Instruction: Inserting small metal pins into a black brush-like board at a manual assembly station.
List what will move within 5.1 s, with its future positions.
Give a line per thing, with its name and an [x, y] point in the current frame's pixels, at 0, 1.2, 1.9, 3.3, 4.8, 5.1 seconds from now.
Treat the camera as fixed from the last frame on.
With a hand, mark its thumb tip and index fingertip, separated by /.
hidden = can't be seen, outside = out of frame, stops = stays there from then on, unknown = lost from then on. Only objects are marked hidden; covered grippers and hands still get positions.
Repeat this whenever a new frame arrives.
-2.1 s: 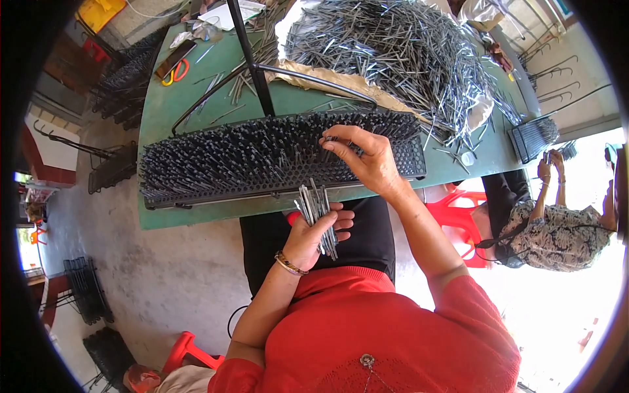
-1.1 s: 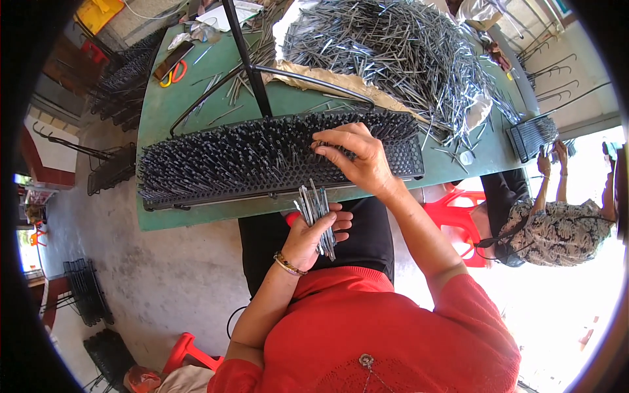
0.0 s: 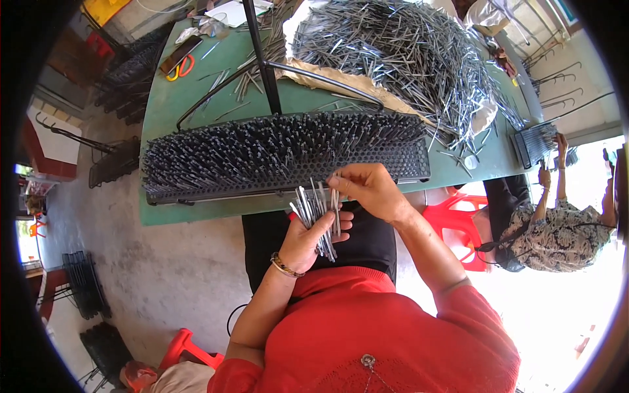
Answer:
bundle of metal pins: [316, 219] hidden [314, 227] [317, 227] [321, 239] [316, 249]
small pinch of metal pins: [335, 204] [317, 143] [313, 145] [301, 157] hidden hidden
right hand: [333, 183]/[329, 184] [313, 144]/[309, 132] [314, 149]/[307, 138] [308, 160]/[306, 147] [321, 206]/[317, 207] [322, 154]/[315, 147]

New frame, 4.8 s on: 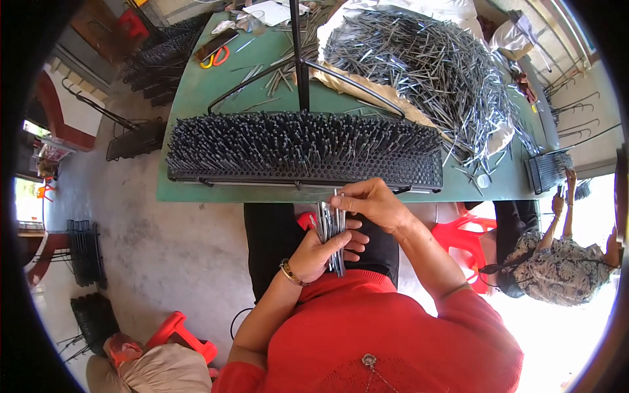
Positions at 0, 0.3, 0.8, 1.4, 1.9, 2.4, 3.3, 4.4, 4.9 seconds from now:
bundle of metal pins: [331, 234] [325, 244] [325, 246] [318, 224] [323, 221] [333, 224] [327, 224] hidden [327, 223]
small pinch of metal pins: hidden [338, 163] [322, 144] hidden hidden hidden hidden hidden hidden
small pinch of metal pins: hidden hidden hidden hidden hidden [356, 195] [359, 145] hidden hidden
left hand: [349, 234]/[357, 224] [343, 243]/[349, 234] [336, 245]/[345, 243] [330, 222]/[343, 216] [337, 219]/[352, 213] [350, 224]/[359, 216] [342, 221]/[351, 217] unknown
right hand: [336, 201]/[332, 203] [343, 152]/[337, 145] [323, 150]/[321, 140] [320, 167]/[313, 150] [334, 205]/[336, 195] [364, 178]/[358, 176] [363, 148]/[361, 139] [352, 167]/[347, 153] [355, 170]/[356, 154]

